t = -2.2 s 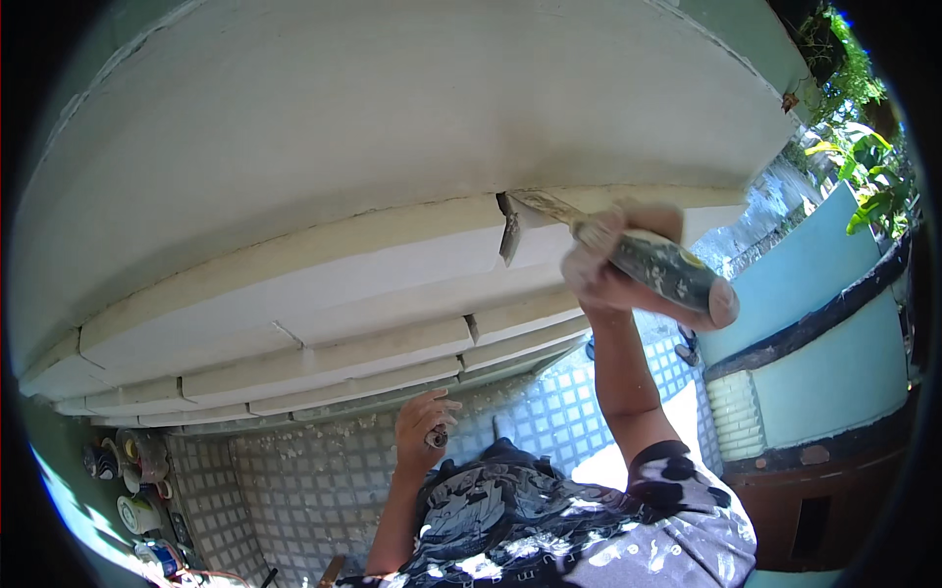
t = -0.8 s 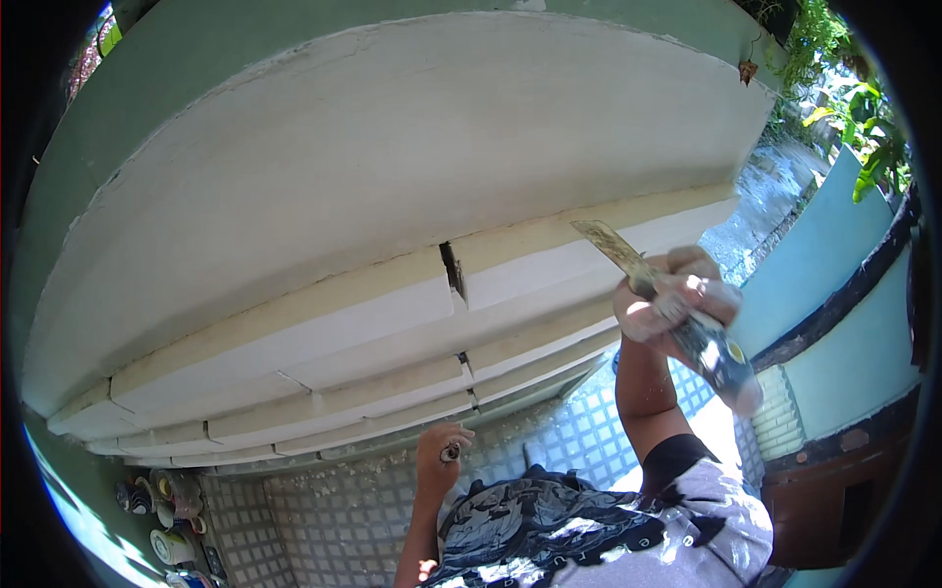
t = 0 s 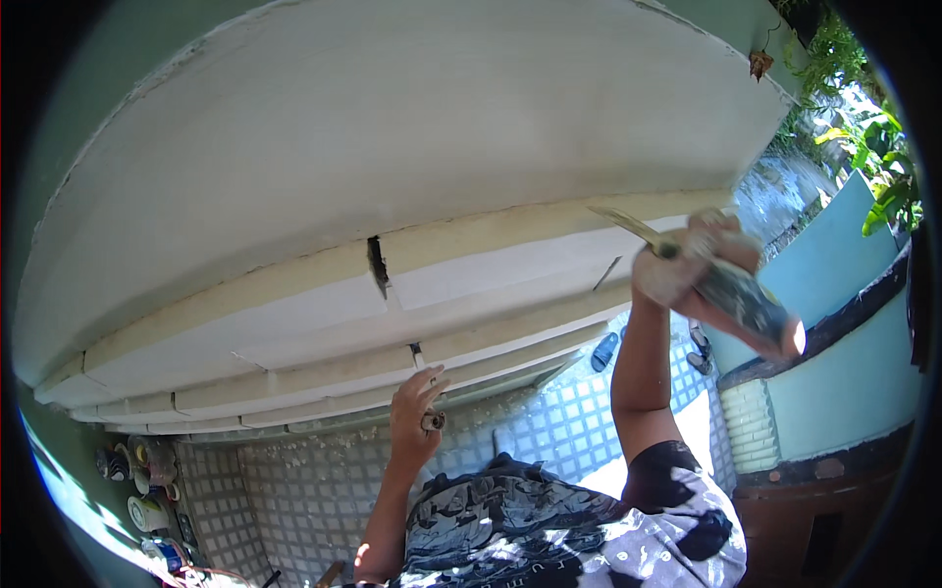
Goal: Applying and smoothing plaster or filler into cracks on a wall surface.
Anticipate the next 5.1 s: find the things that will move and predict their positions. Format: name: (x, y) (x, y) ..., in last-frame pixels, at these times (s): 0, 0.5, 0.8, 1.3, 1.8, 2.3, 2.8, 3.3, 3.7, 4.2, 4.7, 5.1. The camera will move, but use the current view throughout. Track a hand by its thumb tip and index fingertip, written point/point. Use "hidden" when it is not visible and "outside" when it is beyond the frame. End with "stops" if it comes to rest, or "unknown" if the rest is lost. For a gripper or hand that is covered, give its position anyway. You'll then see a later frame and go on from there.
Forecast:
putty knife with black and yellow handle: (699, 273) (736, 275) (753, 239) (789, 201) (784, 173) (790, 172) (770, 178) (769, 170) (749, 162) (746, 167) (723, 153) (712, 151)
plaster-covered scraper with wide blade: (431, 420) (445, 388) (446, 384) (441, 385) (441, 388) (444, 388) (446, 390) (450, 389) (449, 390) stops
left hand: (428, 416)/(446, 382) (446, 389)/(459, 354) (436, 378)/(447, 354) (433, 379)/(435, 354) (433, 382)/(437, 355) (434, 379)/(439, 356) (442, 383)/(443, 354) (447, 379)/(448, 355) (452, 375)/(449, 355) (448, 387)/(456, 356) stops
right hand: (706, 230)/(717, 252) (738, 231)/(736, 245) (776, 228)/(777, 248) (802, 176)/(831, 207) (782, 142)/(819, 153) (788, 147)/(834, 162) (764, 154)/(816, 160) (764, 142)/(814, 142) (736, 140)/(794, 126) (720, 137)/(782, 123) (708, 130)/(769, 114) (695, 119)/(759, 111)

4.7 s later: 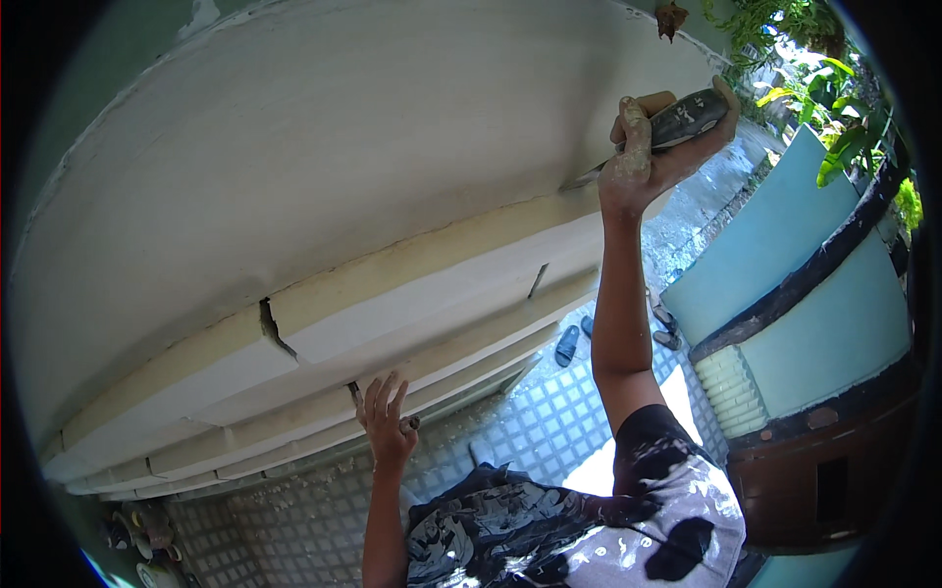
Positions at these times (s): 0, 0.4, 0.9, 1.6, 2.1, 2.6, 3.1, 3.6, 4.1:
putty knife with black and yellow handle: (652, 135) (638, 136) (641, 146) (638, 123) (626, 120) (592, 149) (610, 151) (561, 118) (488, 146)
plaster-covered scraper with wide blade: (405, 422) (408, 424) (409, 422) (408, 425) (406, 424) (409, 425) (413, 424) (411, 421) (388, 481)
left hand: (403, 423)/(403, 387) (404, 423)/(406, 387) (405, 423)/(406, 386) (405, 425)/(407, 387) (402, 425)/(406, 387) (404, 424)/(408, 387) (405, 421)/(410, 386) (405, 420)/(409, 384) (392, 478)/(392, 455)
right hand: (631, 112)/(704, 82) (613, 101)/(691, 81) (604, 87)/(685, 73) (612, 84)/(686, 60) (605, 83)/(676, 54) (552, 101)/(655, 64) (602, 99)/(688, 88) (500, 79)/(591, 24) (433, 101)/(540, 34)

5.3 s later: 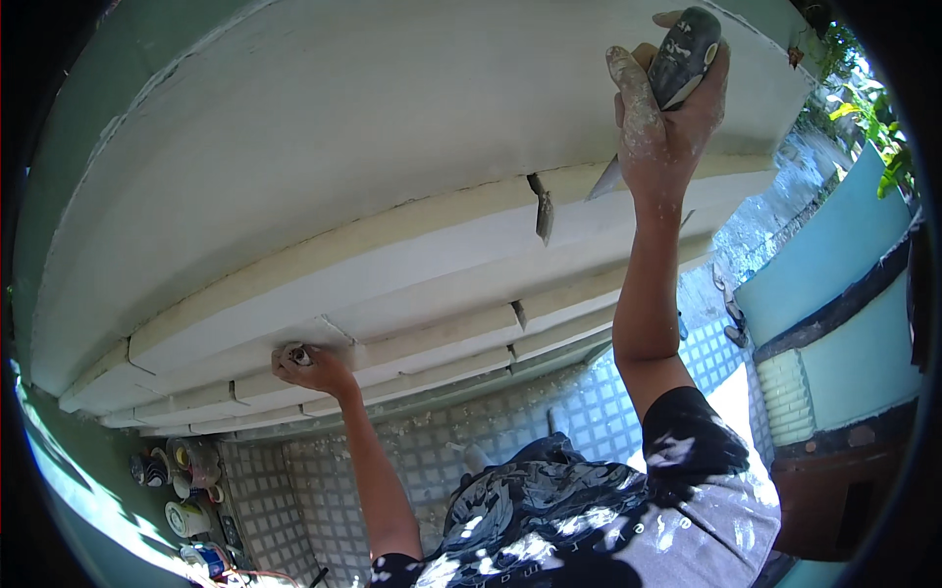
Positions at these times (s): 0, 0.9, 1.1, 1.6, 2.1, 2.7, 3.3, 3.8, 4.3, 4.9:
putty knife with black and yellow handle: (658, 91) (615, 98) (647, 121) (671, 113) (681, 109) (725, 148) (740, 142) (717, 132) (762, 173) (720, 318)
plaster-covered scraper with wide blade: (305, 351) (310, 356) (311, 353) (310, 358) (307, 360) (307, 361) (304, 362) (301, 359) (301, 366) (414, 371)
left hand: (301, 347)/(288, 346) (304, 350)/(299, 347) (306, 349)/(294, 345) (304, 350)/(302, 350) (303, 354)/(302, 351) (302, 353)/(300, 349) (299, 355)/(297, 353) (298, 353)/(294, 350) (299, 356)/(290, 354) (417, 341)/(423, 336)
right hand: (616, 58)/(662, 38) (595, 53)/(644, 42) (638, 81)/(679, 81) (634, 73)/(677, 81) (653, 78)/(690, 81) (685, 86)/(721, 107) (699, 101)/(739, 114) (696, 91)/(730, 117) (748, 139)/(773, 134) (734, 306)/(741, 307)

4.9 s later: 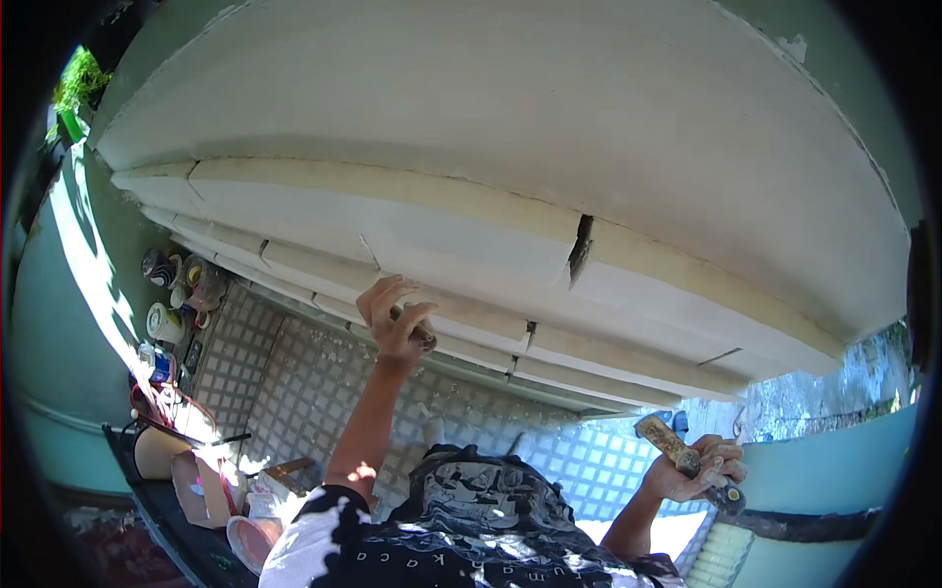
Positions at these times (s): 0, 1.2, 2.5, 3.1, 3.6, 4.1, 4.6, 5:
putty knife with black and yellow handle: (692, 465) (652, 384) (562, 184) (494, 172) (501, 179) (470, 266) (532, 205) (544, 198)
plaster-covered scraper with wide blade: (408, 322) (431, 433) (342, 356) (337, 320) (325, 290) (329, 277) (328, 273) (324, 270)
left hand: (427, 300)/(433, 299) (443, 441)/(445, 421) (350, 357)/(357, 342) (353, 315)/(365, 312) (340, 297)/(349, 295) (343, 287)/(350, 291) (345, 281)/(351, 283) (343, 278)/(350, 279)
right hand: (712, 464)/(717, 469) (680, 395)/(732, 344) (604, 103)/(701, 140) (521, 123)/(583, 152) (529, 116)/(569, 154) (509, 233)/(531, 323) (565, 139)/(639, 167) (581, 82)/(728, 130)

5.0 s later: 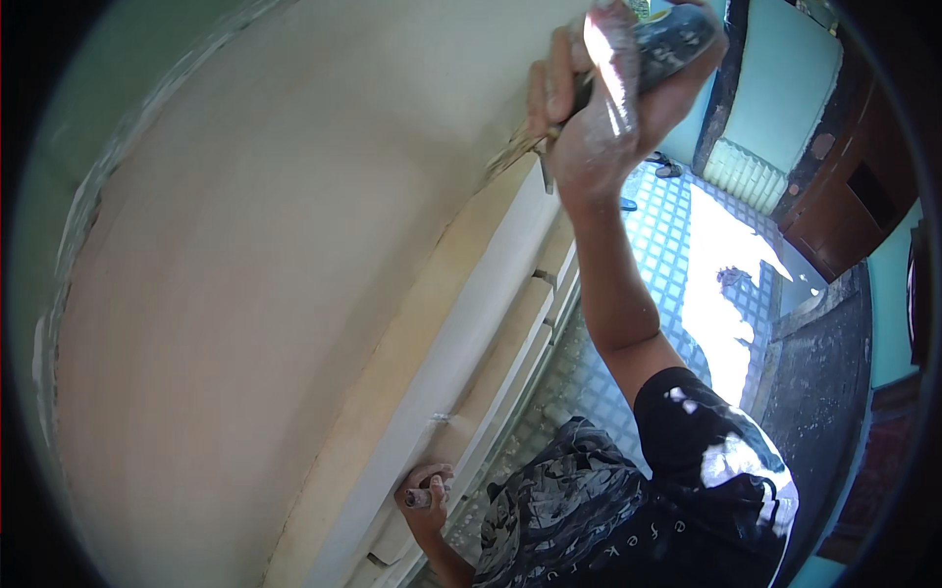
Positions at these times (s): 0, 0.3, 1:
putty knife with black and yellow handle: (611, 82) (645, 95) (549, 101)
right hand: outside outside (640, 40)/(586, 16)

